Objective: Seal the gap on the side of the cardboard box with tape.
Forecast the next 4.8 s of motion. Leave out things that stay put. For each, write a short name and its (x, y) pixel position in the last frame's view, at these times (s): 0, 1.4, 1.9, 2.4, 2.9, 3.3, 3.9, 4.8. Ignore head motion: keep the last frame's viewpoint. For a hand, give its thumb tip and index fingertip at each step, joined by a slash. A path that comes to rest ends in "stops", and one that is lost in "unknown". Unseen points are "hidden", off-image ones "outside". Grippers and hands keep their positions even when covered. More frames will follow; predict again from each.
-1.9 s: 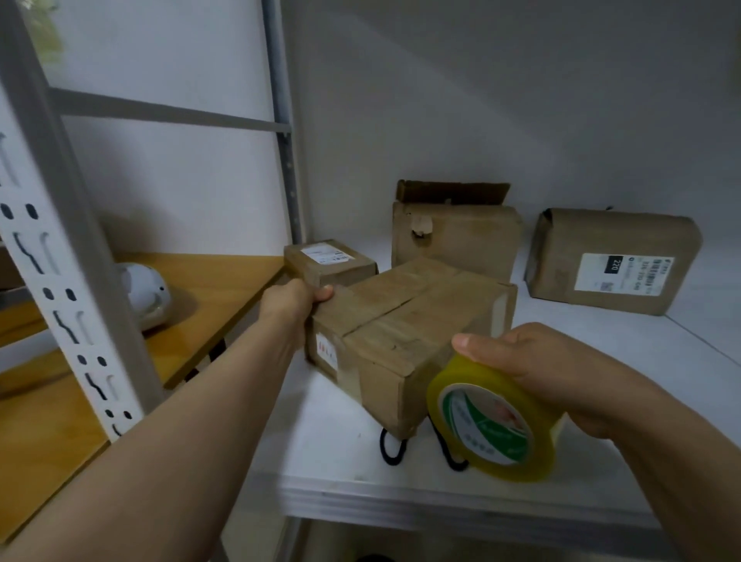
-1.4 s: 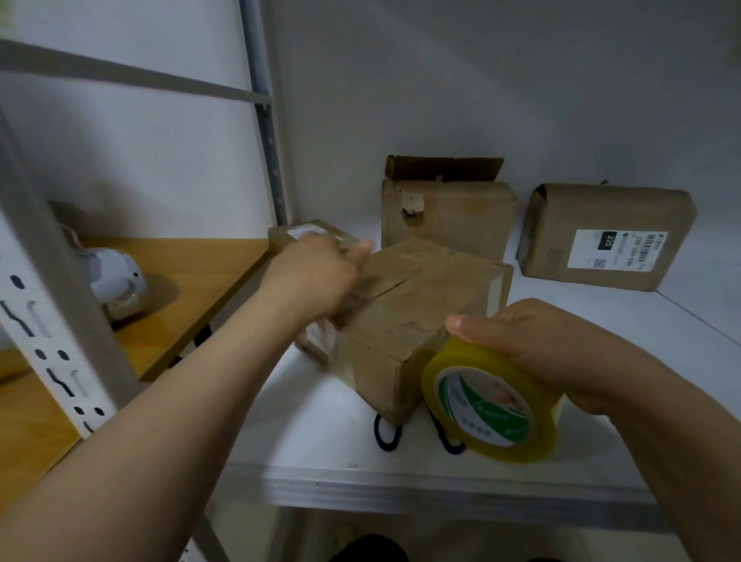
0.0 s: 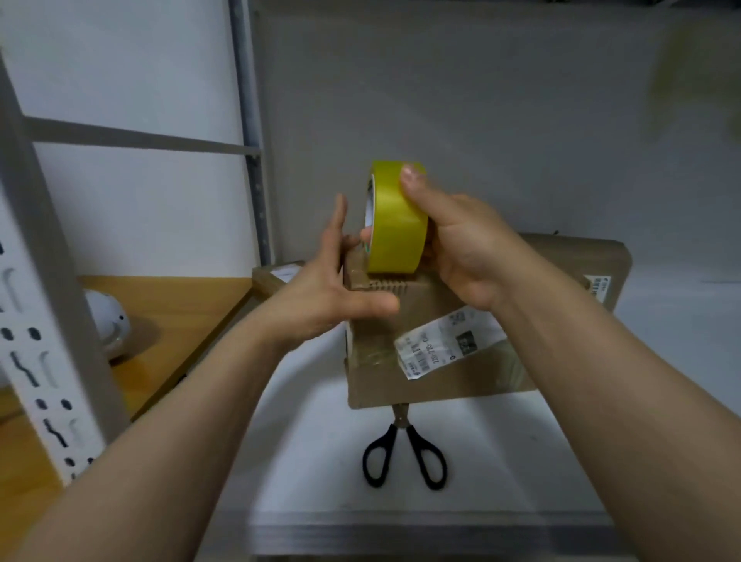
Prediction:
yellow tape roll: (396, 218) (404, 358) (410, 312) (396, 299) (437, 389) (449, 441) (461, 387) (418, 238)
long cardboard box with slanted label: (442, 336) (445, 314) (452, 330) (446, 351) (423, 341) (449, 358) (453, 335) (440, 328)
left hand: (399, 298)/(355, 206) (390, 288)/(362, 255) (349, 280)/(349, 256) (371, 329)/(388, 303) (375, 331)/(396, 315) (395, 332)/(402, 320) (413, 378)/(421, 323) (409, 307)/(365, 235)
right hand: (401, 168)/(375, 216) (403, 320)/(387, 332) (419, 271)/(396, 299) (393, 268)/(378, 296) (435, 328)/(418, 339) (454, 386)/(433, 397) (469, 333)/(440, 339) (423, 168)/(397, 200)

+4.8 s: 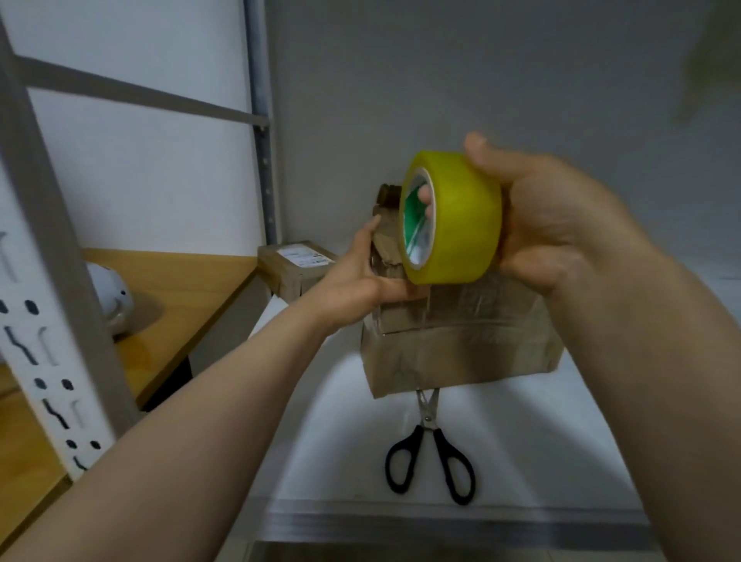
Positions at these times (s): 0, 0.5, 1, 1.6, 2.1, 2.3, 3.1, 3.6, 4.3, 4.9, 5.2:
yellow tape roll: (450, 218) (438, 336) (409, 332) (412, 349) (419, 354) (408, 352) (397, 355) (408, 350) (404, 350) (401, 349) (396, 347)
black-handled scissors: (430, 444) (430, 444) (430, 444) (430, 444) (430, 444) (430, 444) (493, 433) (525, 460) (524, 455) (518, 340) (502, 314)
long cardboard box with slanted label: (461, 315) (481, 308) (480, 306) (479, 309) (485, 307) (484, 301) stops
left hand: (431, 292)/(383, 215) (431, 276)/(421, 238) (410, 276)/(417, 239) (418, 290)/(417, 290) (407, 302)/(419, 308) (403, 302)/(414, 309) (408, 303)/(415, 309) (416, 297)/(419, 302) (421, 297)/(423, 300) (414, 294)/(419, 297) (409, 292)/(415, 295)
right hand: (461, 140)/(430, 174) (456, 322)/(426, 316) (419, 239)/(424, 216) (403, 244)/(413, 232) (440, 232)/(441, 229) (466, 341)/(480, 357) (507, 439)/(505, 427) (572, 487)/(490, 414) (551, 464)/(519, 440) (521, 368)/(507, 347) (507, 331)/(504, 324)

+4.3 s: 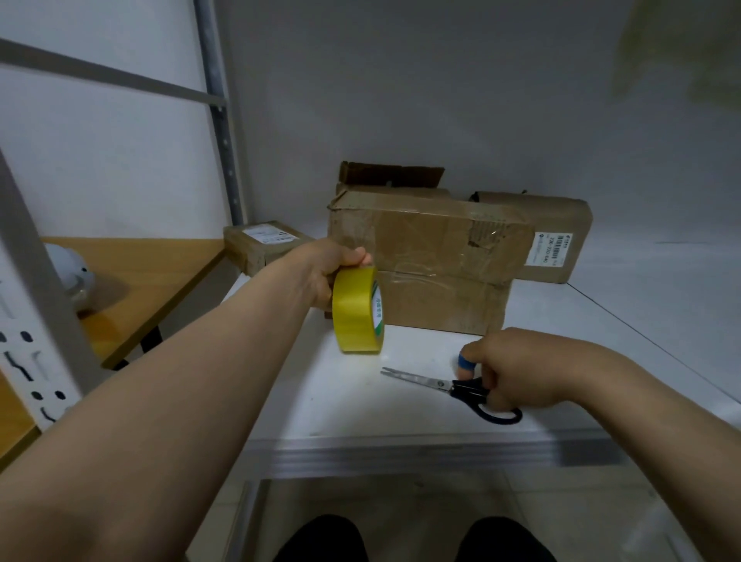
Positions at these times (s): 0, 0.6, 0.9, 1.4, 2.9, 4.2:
yellow tape roll: (358, 309) (356, 310) (351, 308) (347, 308) (352, 311) (325, 307)
black-handled scissors: (461, 390) (448, 288) (436, 266) (402, 251) (392, 257) (410, 338)
left hand: (371, 260)/(373, 262) (366, 258)/(370, 261) (362, 257)/(366, 259) (357, 259)/(361, 262) (363, 263)/(364, 267) (334, 255)/(337, 254)
right hand: (487, 399)/(460, 381) (451, 312)/(448, 300) (440, 280)/(445, 279) (402, 258)/(405, 264) (384, 263)/(405, 276) (430, 390)/(406, 333)

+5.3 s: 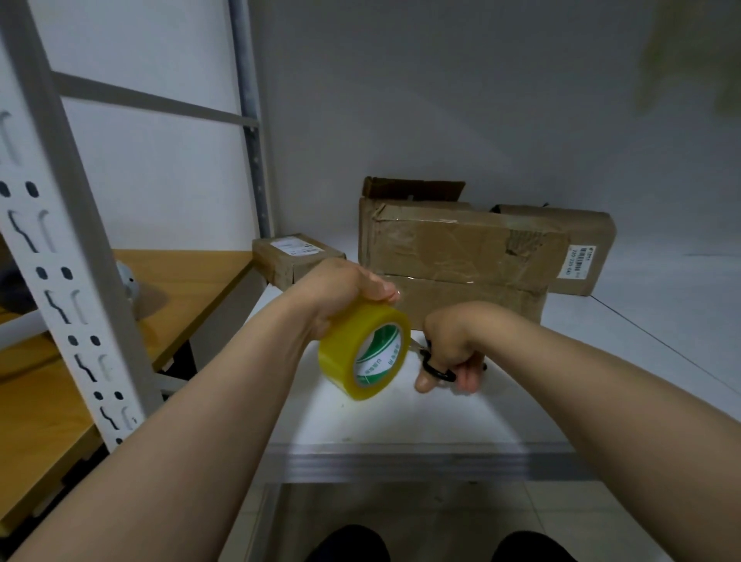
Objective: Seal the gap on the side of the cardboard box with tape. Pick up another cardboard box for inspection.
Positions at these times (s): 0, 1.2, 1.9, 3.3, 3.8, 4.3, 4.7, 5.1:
yellow tape roll: (364, 350) (385, 344) (373, 313) (321, 335) stops
long cardboard box with slanted label: (463, 271) (463, 271) (463, 271) (464, 273) (468, 267) (456, 267) (486, 289) (503, 311)
left hand: (391, 290)/(397, 297) (408, 279)/(394, 298) (395, 308)/(349, 255) (401, 259)/(405, 209) (404, 257)/(373, 196) (403, 265)/(384, 232) (375, 311)/(403, 234) (419, 280)/(410, 304)
right hand: (417, 387)/(448, 377) (410, 289)/(409, 284) (379, 262)/(397, 284) (396, 266)/(431, 223) (398, 241)/(421, 204) (463, 173)/(480, 162) (547, 264)/(559, 273) (540, 276)/(567, 278)

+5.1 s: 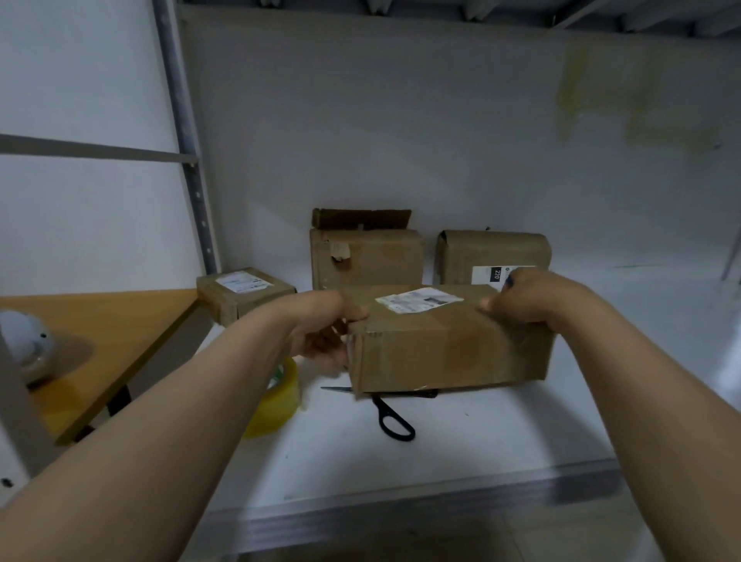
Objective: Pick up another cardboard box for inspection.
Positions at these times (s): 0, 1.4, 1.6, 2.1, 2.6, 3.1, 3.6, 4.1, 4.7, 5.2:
long cardboard box with slanted label: (449, 338) (615, 335) (612, 330) (603, 323) (608, 322) (553, 298) (560, 298) (571, 293) (572, 287) (588, 286)
worn cardboard box with 220 barcode label: (492, 261) (492, 261) (492, 261) (500, 263) (501, 263) (508, 219) (523, 223) (510, 227) (502, 219) (464, 243)
left hand: (363, 314)/(356, 338) (439, 298)/(445, 292) (456, 275)/(455, 242) (464, 271)/(449, 213) (499, 264)/(471, 222) (494, 210)/(451, 170) (495, 204)/(446, 179) (489, 211)/(430, 186) (475, 207)/(423, 186) (419, 248)/(396, 194)
right hand: (481, 302)/(506, 301) (578, 336)/(561, 325) (582, 338)/(562, 313) (560, 330)/(553, 305) (581, 331)/(553, 298) (537, 302)/(525, 289) (547, 328)/(541, 302) (558, 307)/(549, 290) (525, 312)/(524, 292) (519, 233)/(492, 254)

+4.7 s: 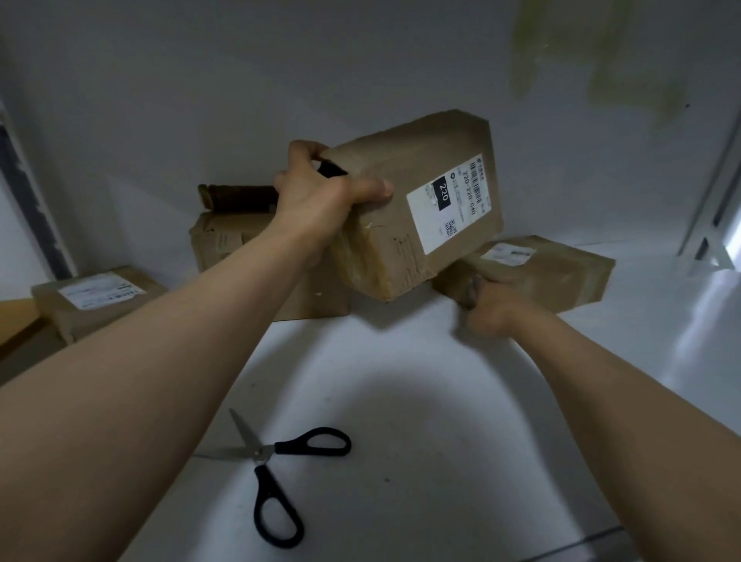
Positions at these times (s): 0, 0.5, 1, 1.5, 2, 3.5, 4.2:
worn cardboard box with 220 barcode label: (411, 204) (362, 245) (294, 322) (307, 312) (300, 299) (290, 324) (326, 319)
left hand: (393, 181)/(328, 151) (304, 247)/(276, 163) (227, 342)/(202, 235) (257, 358)/(212, 226) (249, 366)/(246, 293) (171, 269)/(214, 294) (209, 278)/(259, 288)
right hand: (471, 313)/(471, 285) (458, 217)/(426, 244) (397, 251)/(349, 284) (396, 255)/(375, 257) (393, 262)/(390, 235) (423, 247)/(344, 278) (420, 249)/(374, 298)

